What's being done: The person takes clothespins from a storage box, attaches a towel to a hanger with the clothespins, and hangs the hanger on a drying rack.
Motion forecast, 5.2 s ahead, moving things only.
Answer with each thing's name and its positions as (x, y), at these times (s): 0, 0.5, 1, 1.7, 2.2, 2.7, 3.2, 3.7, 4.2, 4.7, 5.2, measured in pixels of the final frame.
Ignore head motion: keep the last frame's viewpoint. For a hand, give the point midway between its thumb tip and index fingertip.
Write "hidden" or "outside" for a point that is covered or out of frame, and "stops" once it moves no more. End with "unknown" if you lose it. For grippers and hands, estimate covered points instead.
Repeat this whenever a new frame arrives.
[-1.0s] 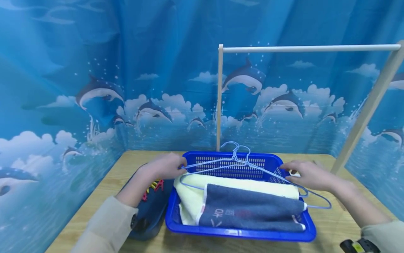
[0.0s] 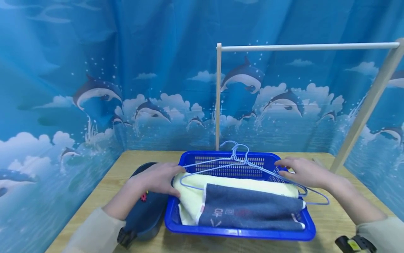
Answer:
light blue wire hanger: (246, 163) (246, 163) (246, 163) (252, 158) (251, 160) (252, 164) (252, 164) (253, 162) (254, 155) (255, 146) (259, 136)
right hand: (276, 170) (270, 176) (278, 178) (284, 173) (283, 174) (288, 179) (304, 185) (304, 184) (301, 178) (303, 170) (309, 165)

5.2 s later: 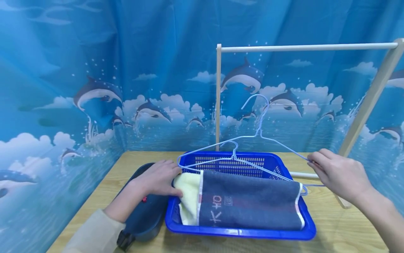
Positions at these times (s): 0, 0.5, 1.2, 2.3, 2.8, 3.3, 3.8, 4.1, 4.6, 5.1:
light blue wire hanger: (259, 136) (260, 130) (270, 121) (284, 105) (309, 82) (304, 86) (307, 90) (307, 92) (306, 93) (302, 96)
dark blue towel with white trim: (251, 201) (250, 200) (254, 197) (258, 191) (265, 175) (268, 177) (268, 179) stops
left hand: (182, 185) (183, 185) (184, 184) (184, 183) (184, 183) (186, 181) (164, 169) (157, 166) (156, 155) (157, 159)
right hand: (309, 164) (313, 154) (322, 144) (338, 133) (355, 121) (357, 122) (356, 126) (354, 127) stops

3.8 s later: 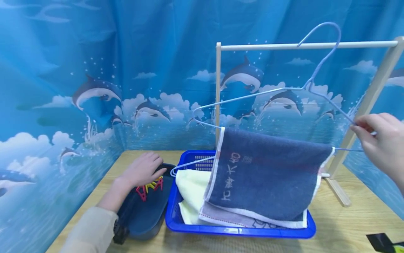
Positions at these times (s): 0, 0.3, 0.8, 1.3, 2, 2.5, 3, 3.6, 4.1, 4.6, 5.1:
light blue wire hanger: (307, 89) (307, 90) (306, 92) (302, 94) (300, 97) (298, 98) stops
left hand: (164, 168) (156, 165) (156, 154) (157, 158) (159, 169) (160, 183) (157, 184) (156, 183) (156, 180) (156, 177) (154, 174)
right hand: (356, 124) (355, 126) (354, 128) (353, 128) (353, 132) (352, 135) (351, 135) stops

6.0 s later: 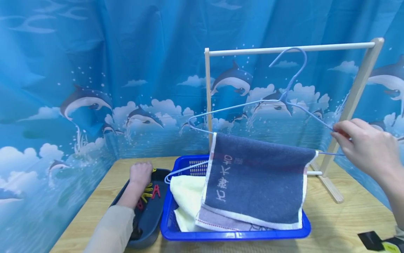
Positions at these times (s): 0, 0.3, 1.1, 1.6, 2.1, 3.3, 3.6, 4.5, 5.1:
light blue wire hanger: (283, 101) (283, 101) (281, 101) (278, 103) (276, 102) (272, 103) (272, 104) (265, 104) (253, 100)
yellow clothespin: (153, 170) (152, 167) (150, 161) (150, 156) (154, 151) (167, 154) (171, 153) (188, 145) (201, 141)
left hand: (146, 172) (145, 171) (144, 165) (147, 157) (154, 152) (170, 153) (172, 155) (190, 152) (205, 141)
right hand: (337, 135) (337, 134) (334, 134) (330, 135) (327, 134) (325, 134) (323, 134) (317, 133) (311, 121)

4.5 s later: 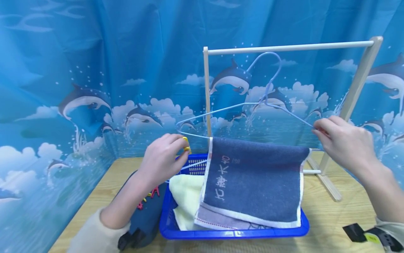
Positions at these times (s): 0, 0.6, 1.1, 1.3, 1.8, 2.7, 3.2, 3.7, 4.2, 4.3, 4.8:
light blue wire hanger: (263, 103) (251, 99) (250, 95) (249, 96) (249, 97) (249, 97) (249, 97) (248, 97) (247, 99) stops
yellow clothespin: (186, 144) (200, 140) (218, 135) (229, 132) (251, 127) (289, 127) (294, 131) (297, 131) (297, 135) stops
left hand: (188, 151) (203, 141) (222, 135) (233, 132) (255, 126) (292, 126) (296, 128) (298, 130) (297, 135) stops
right hand: (315, 132) (309, 121) (307, 115) (306, 115) (306, 117) (305, 117) (303, 118) (304, 118) (304, 119) stops

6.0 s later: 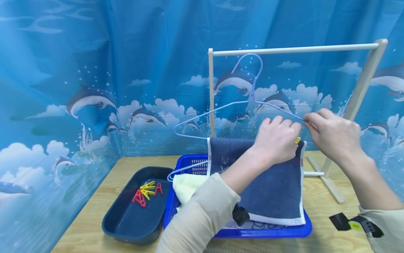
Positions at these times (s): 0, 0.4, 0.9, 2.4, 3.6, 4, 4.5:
light blue wire hanger: (251, 101) (253, 102) (255, 103) (257, 108) stops
left hand: (297, 139) (275, 146) (221, 154) (145, 157) (153, 186) stops
right hand: (306, 122) (308, 124) (309, 127) (308, 131) stops

